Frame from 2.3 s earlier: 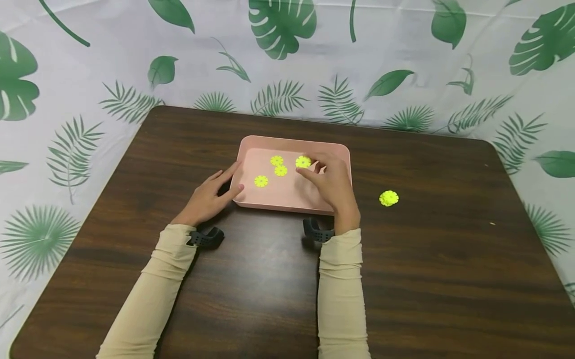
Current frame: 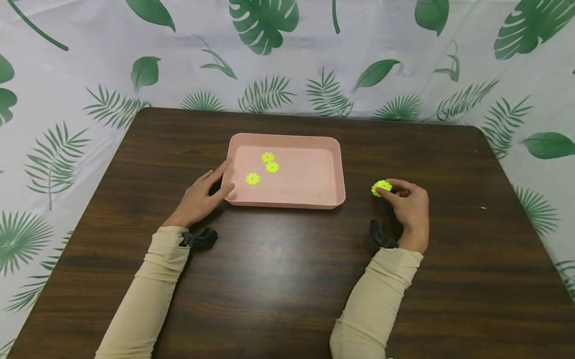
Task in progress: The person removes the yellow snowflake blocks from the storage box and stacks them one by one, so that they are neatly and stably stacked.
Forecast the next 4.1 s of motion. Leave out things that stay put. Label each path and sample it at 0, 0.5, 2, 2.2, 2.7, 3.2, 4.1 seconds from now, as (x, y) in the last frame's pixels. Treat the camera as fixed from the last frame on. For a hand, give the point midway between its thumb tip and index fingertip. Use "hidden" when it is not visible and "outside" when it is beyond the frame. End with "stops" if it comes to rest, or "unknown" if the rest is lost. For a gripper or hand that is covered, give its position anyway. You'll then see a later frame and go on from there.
yellow snowflake block: (252, 178) (252, 178) (250, 180) (250, 179) (250, 180) (275, 161) (383, 171)
right hand: (385, 185) (386, 178) (251, 181) (251, 181) (251, 183) (276, 163) (382, 170)

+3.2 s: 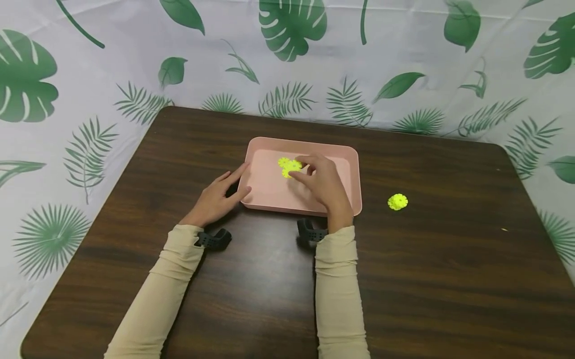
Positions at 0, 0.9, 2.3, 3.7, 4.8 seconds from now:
yellow snowflake block: (294, 167) (402, 183) (402, 198) stops
right hand: (295, 169) (402, 182) (405, 197) (313, 156) (287, 171)

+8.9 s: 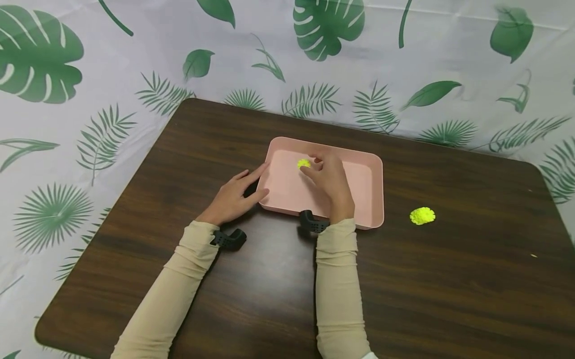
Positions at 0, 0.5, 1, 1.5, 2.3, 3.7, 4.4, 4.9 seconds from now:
yellow snowflake block: (304, 165) (304, 170) (303, 170) (306, 168) (384, 177) (427, 212) stops
right hand: (307, 163) (305, 170) (304, 171) (308, 170) (385, 179) (437, 210) (420, 213) (417, 216)

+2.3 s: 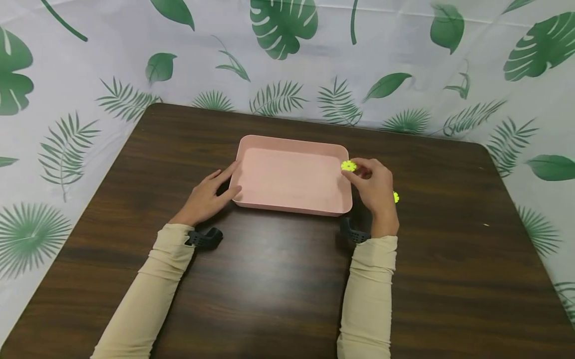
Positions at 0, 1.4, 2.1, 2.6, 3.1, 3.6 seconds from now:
yellow snowflake block: (349, 167) (390, 196) (387, 196) (386, 195) (385, 196) hidden
right hand: (349, 167) (398, 193) (383, 198) (381, 200) (382, 200) (364, 181)

